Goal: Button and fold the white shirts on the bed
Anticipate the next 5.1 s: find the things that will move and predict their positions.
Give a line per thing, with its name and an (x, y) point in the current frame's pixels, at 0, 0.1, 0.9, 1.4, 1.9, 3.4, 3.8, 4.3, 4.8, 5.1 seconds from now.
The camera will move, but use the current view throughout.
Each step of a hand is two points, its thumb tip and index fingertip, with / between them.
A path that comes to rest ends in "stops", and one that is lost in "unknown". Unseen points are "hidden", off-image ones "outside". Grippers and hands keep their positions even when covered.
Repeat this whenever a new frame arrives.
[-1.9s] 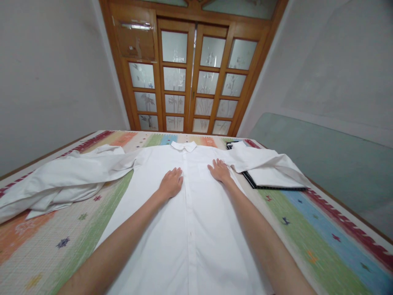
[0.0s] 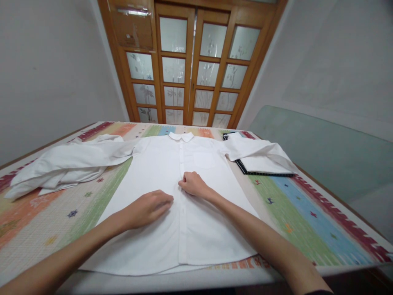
left hand: (169, 207)/(176, 204) (170, 194)/(175, 193) (180, 181)/(182, 182) stops

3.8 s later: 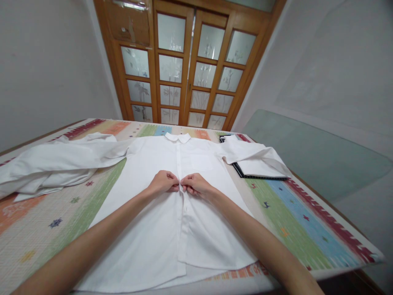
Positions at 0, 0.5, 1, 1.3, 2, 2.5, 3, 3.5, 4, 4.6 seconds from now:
left hand: (181, 183)/(178, 183) (181, 182)/(178, 186) (181, 184)/(178, 186) (180, 185)/(178, 186) (177, 187)/(177, 191) (177, 187)/(175, 192) (176, 184)/(179, 183) (175, 180)/(179, 182) (170, 177)/(173, 180) (171, 208)/(176, 206)
right hand: (181, 184)/(182, 187) (181, 184)/(181, 185) (182, 184)/(182, 187) (183, 185)/(181, 187) (182, 185)/(182, 188) (182, 186)/(182, 187) (183, 185)/(180, 186) (182, 185)/(181, 187) (181, 185)/(181, 186) (179, 247)/(178, 235)

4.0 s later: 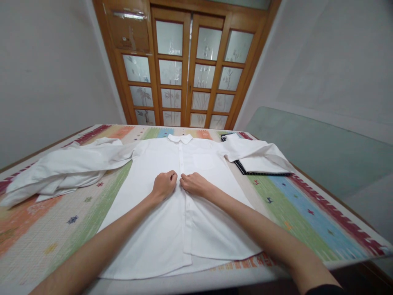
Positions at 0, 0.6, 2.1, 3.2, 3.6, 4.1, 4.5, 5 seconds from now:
left hand: (174, 176)/(177, 179) (176, 205)/(181, 203) (182, 217)/(185, 217) (187, 215)/(180, 210) (187, 212)/(181, 216) (183, 213)/(182, 219) stops
right hand: (184, 183)/(184, 185) (184, 240)/(183, 229) (192, 214)/(191, 214) (186, 215)/(186, 216) stops

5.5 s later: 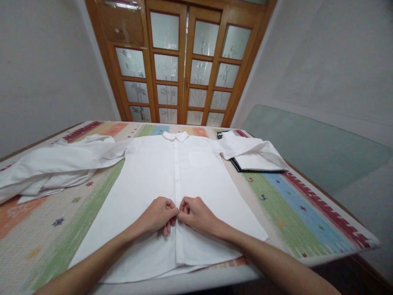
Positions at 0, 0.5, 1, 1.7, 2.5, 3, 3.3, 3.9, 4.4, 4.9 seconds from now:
left hand: (177, 214)/(175, 221) (177, 214)/(175, 216) (176, 216)/(174, 219) (169, 211)/(165, 218) (173, 215)/(177, 216) (178, 210)/(179, 218) (180, 215)/(180, 225) (177, 215)/(179, 218) (178, 213)/(176, 218) (182, 214)/(178, 219)

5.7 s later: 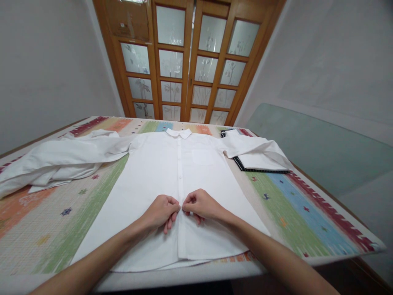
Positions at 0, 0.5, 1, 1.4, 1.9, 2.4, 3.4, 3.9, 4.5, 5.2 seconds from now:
left hand: (183, 208)/(180, 213) (181, 207)/(180, 209) (178, 215)/(174, 223) (174, 208)/(165, 222) (170, 184)/(172, 178) (153, 155)/(149, 149) (165, 155)/(163, 149) (162, 154)/(160, 149) (161, 154)/(159, 149) (151, 151)/(152, 150)
right hand: (185, 209)/(185, 213) (185, 209)/(184, 210) (183, 209)/(182, 208) (181, 207)/(185, 210) (182, 223)/(173, 208) (179, 255)/(164, 228) (173, 150)/(175, 145) (172, 143)/(176, 138) (172, 145)/(176, 140) (171, 158)/(175, 150)

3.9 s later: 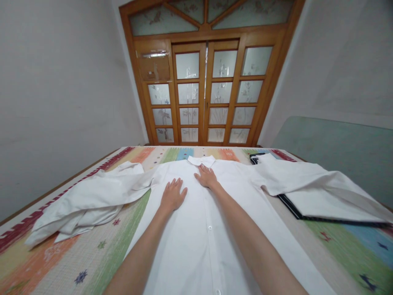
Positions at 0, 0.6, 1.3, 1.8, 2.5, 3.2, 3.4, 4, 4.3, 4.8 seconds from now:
white collared button-up shirt: (209, 221) (209, 221) (209, 221) (209, 221) (209, 221) (206, 229) (205, 228) (207, 229) (206, 230) (204, 228)
left hand: (186, 189)/(183, 181) (184, 189)/(181, 181) (173, 186)/(174, 185) (163, 197)/(162, 195) (150, 195)/(134, 185) (147, 182)/(139, 172) (149, 182)/(143, 174) (145, 173)/(143, 164) (135, 176)/(132, 166) (148, 184)/(146, 174)
right hand: (195, 174)/(199, 167) (196, 176)/(198, 169) (196, 195)/(199, 183) stops

